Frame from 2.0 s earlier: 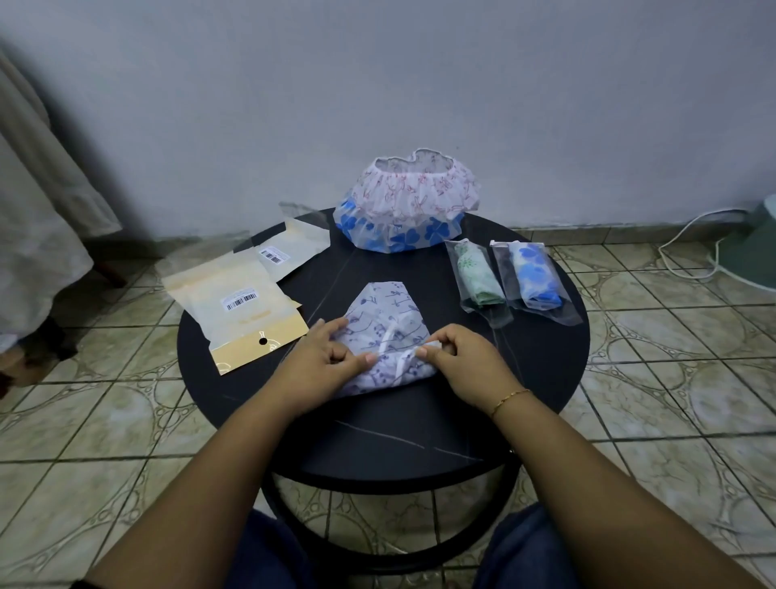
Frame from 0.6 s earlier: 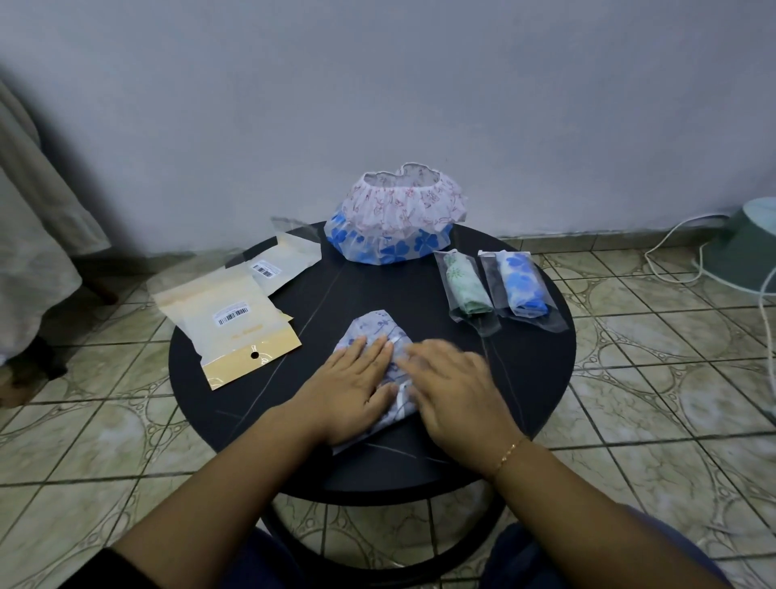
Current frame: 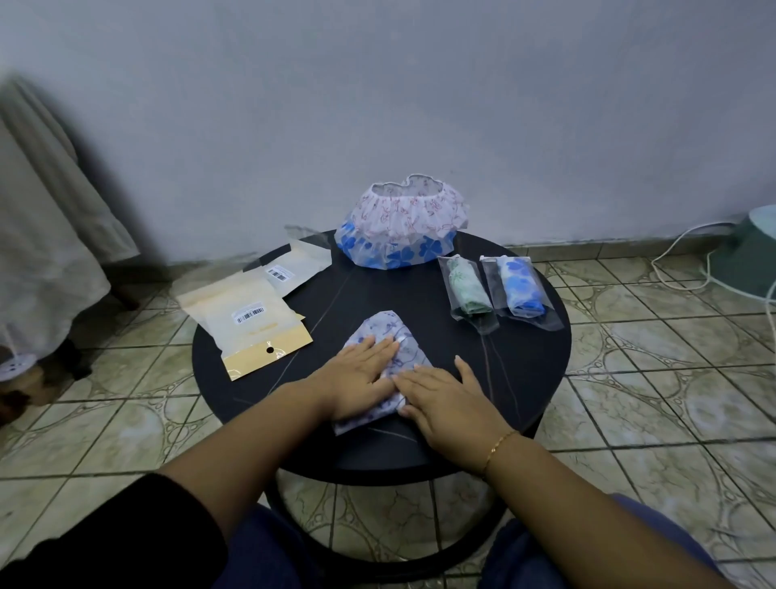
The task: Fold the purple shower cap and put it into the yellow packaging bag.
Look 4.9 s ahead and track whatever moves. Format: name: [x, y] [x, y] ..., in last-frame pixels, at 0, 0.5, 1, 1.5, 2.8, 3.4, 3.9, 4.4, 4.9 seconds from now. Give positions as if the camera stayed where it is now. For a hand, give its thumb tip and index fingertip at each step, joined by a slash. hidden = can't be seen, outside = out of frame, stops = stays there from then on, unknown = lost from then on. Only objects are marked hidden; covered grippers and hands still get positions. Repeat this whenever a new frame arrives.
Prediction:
left hand: [396, 375]/[399, 338] [386, 391]/[402, 347] [405, 387]/[379, 399] [397, 367]/[397, 370] [388, 360]/[398, 339] [382, 427]/[360, 400] [372, 421]/[369, 397] [383, 368]/[390, 362] [373, 338]/[371, 335]
right hand: [399, 400]/[387, 368] [411, 409]/[400, 392] [405, 363]/[405, 380] [413, 359]/[412, 352] [405, 403]/[389, 380] [397, 423]/[399, 393] [398, 429]/[399, 401] [415, 374]/[408, 351] [408, 338]/[421, 351]

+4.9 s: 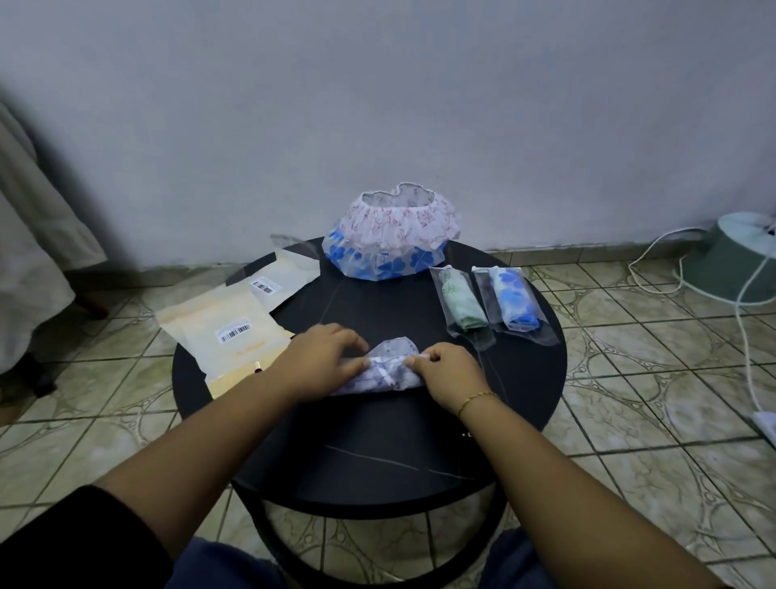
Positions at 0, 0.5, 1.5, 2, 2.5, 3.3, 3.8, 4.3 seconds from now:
purple patterned shower cap: [383, 370] [386, 365] [375, 346] [364, 344] [359, 346] [382, 342] [406, 334] [453, 335]
yellow packaging bag with barcode: [228, 334] [228, 334] [228, 334] [228, 334] [228, 334] [326, 358] [364, 381] [379, 386]
left hand: [367, 357]/[365, 354] [385, 375]/[391, 352] [383, 373]/[394, 369] [388, 372]/[391, 364] [362, 376]/[361, 356] [361, 405]/[345, 414] [341, 399]/[369, 388] [386, 407]/[396, 373]
right hand: [404, 356]/[418, 371] [401, 386]/[399, 354] [393, 362]/[389, 366] [387, 368]/[377, 367] [351, 378]/[344, 372] [374, 369]/[371, 352] [394, 365]/[395, 345] [439, 356]/[440, 342]

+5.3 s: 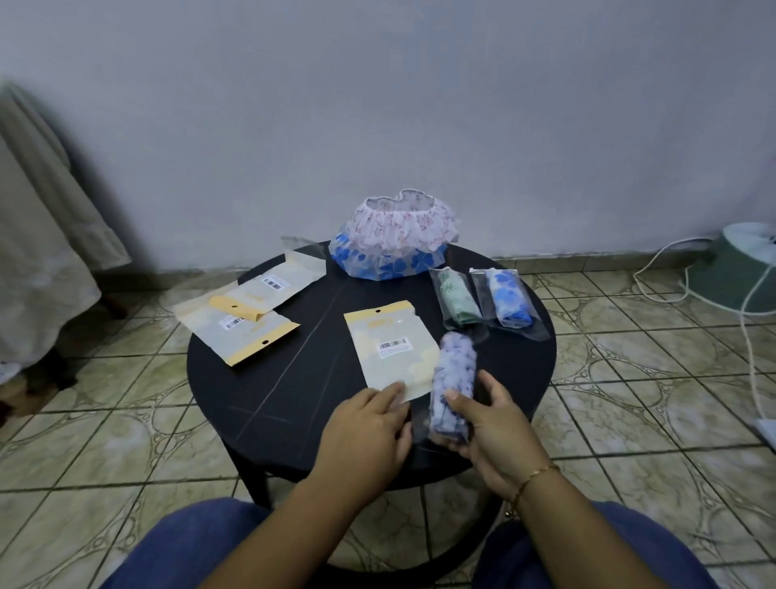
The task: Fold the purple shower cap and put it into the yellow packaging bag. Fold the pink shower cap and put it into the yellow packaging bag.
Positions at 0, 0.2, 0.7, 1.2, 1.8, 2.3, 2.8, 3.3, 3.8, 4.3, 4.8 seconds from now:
purple patterned shower cap: [453, 385] [449, 410] [449, 440] [429, 400] [425, 386] hidden hidden hidden hidden hidden hidden
yellow packaging bag with barcode: [395, 353] [401, 351] [414, 350] [401, 343] [389, 340] [392, 339] [385, 341] [401, 317] [404, 307] [414, 307] [414, 307]
left hand: [407, 432]/[404, 431] [412, 415]/[412, 383] [409, 419]/[413, 381] [410, 413]/[410, 396] [404, 416]/[405, 397] [404, 420]/[410, 409] [397, 420]/[399, 417] [402, 360]/[405, 332] [396, 322]/[390, 291] [367, 218]/[369, 237] [372, 252]/[355, 243]
right hand: [444, 392]/[455, 369] [449, 417]/[452, 377] [448, 445]/[448, 410] [427, 389]/[429, 386] [420, 390]/[430, 374] [413, 390]/[409, 360] [433, 376]/[427, 365] [408, 348]/[407, 328] [401, 310]/[400, 300] [440, 229]/[435, 244] [457, 212]/[437, 230]

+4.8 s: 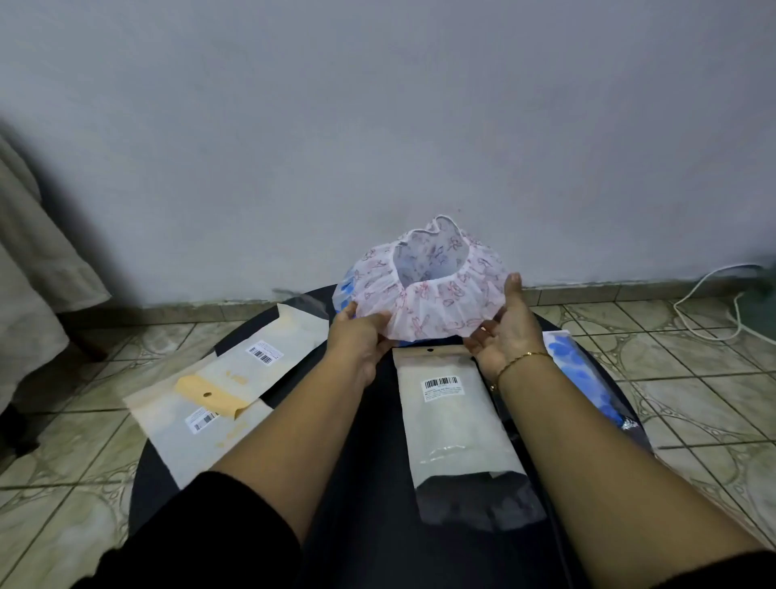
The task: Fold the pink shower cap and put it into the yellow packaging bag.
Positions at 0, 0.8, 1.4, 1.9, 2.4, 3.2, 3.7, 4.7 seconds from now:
yellow packaging bag with barcode: [455, 421] [455, 421] [436, 408] [388, 398] [379, 379] [381, 402] stops
pink floral shower cap: [429, 282] [326, 534] [310, 520] [305, 548] [339, 534] [380, 560] outside outside
left hand: [389, 317]/[366, 300] [219, 568]/[220, 500] [172, 588]/[199, 509] [180, 569]/[206, 511] [206, 545]/[233, 483] [252, 503]/[234, 524] outside/[350, 464] [379, 558]/[352, 524]
right hand: [505, 269]/[474, 287] [422, 484]/[428, 508] [410, 401]/[439, 408] [425, 451]/[415, 414] [422, 373]/[420, 334] [491, 489]/[510, 516] [454, 545]/[479, 449] [449, 558]/[453, 497]

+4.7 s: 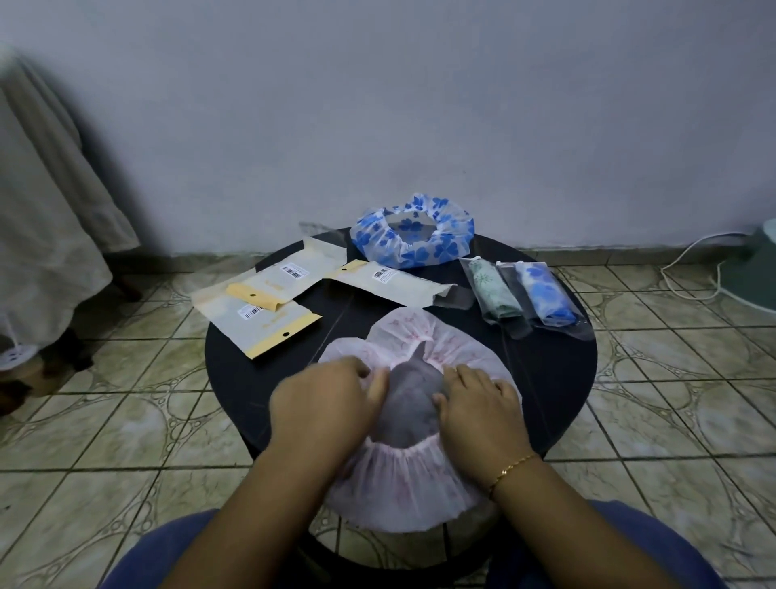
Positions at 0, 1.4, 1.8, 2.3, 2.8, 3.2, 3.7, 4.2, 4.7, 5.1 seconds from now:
pink floral shower cap: [407, 413] [399, 391] [398, 389] [399, 398] [405, 402] [404, 404] [406, 402] [398, 401] [416, 415] [414, 409]
left hand: [389, 358]/[371, 354] [324, 314]/[319, 334] [312, 310]/[303, 303] [392, 367]/[374, 329] [391, 326]/[379, 290] [400, 352]/[394, 319] [392, 323]/[373, 281] [423, 438]/[383, 349] [445, 460]/[434, 387] [444, 447]/[426, 370]
right hand: [436, 382]/[441, 354] [348, 415]/[352, 389] [349, 413]/[351, 366] [409, 368]/[434, 329] [422, 330]/[436, 312] [406, 356]/[425, 322] [447, 324]/[449, 304] [485, 374]/[504, 382] [495, 356]/[468, 353] [521, 346]/[450, 339]

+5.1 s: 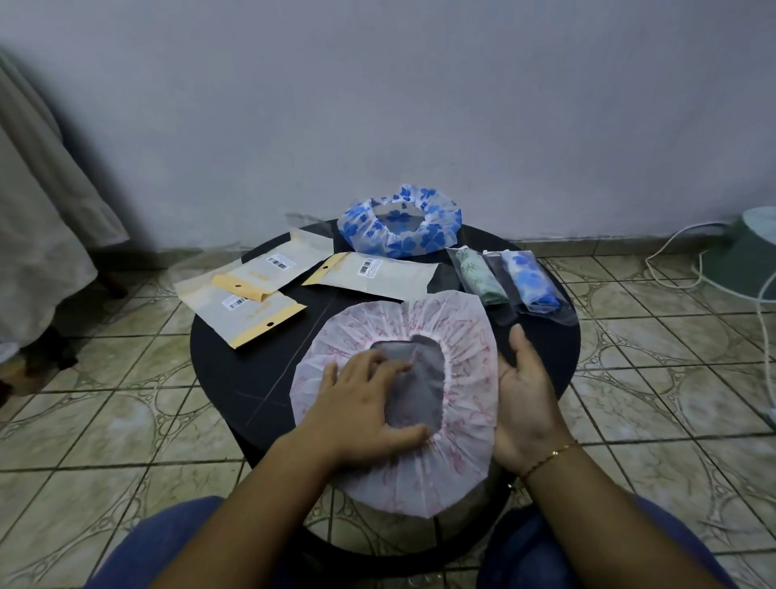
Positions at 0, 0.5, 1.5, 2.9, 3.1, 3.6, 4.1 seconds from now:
pink floral shower cap: [400, 395] [378, 389] [373, 396] [365, 383] [368, 377] stops
left hand: [429, 430]/[413, 356] [425, 404]/[414, 342] [319, 355]/[318, 347] [382, 330]/[386, 305] [374, 308]/[379, 288] [393, 489]/[403, 437] [393, 454]/[393, 440]
right hand: [504, 329]/[435, 325] [398, 362]/[407, 319] [333, 409]/[353, 348] [366, 393]/[382, 396] [360, 395]/[373, 357] [417, 391]/[399, 359] [413, 469]/[402, 437]

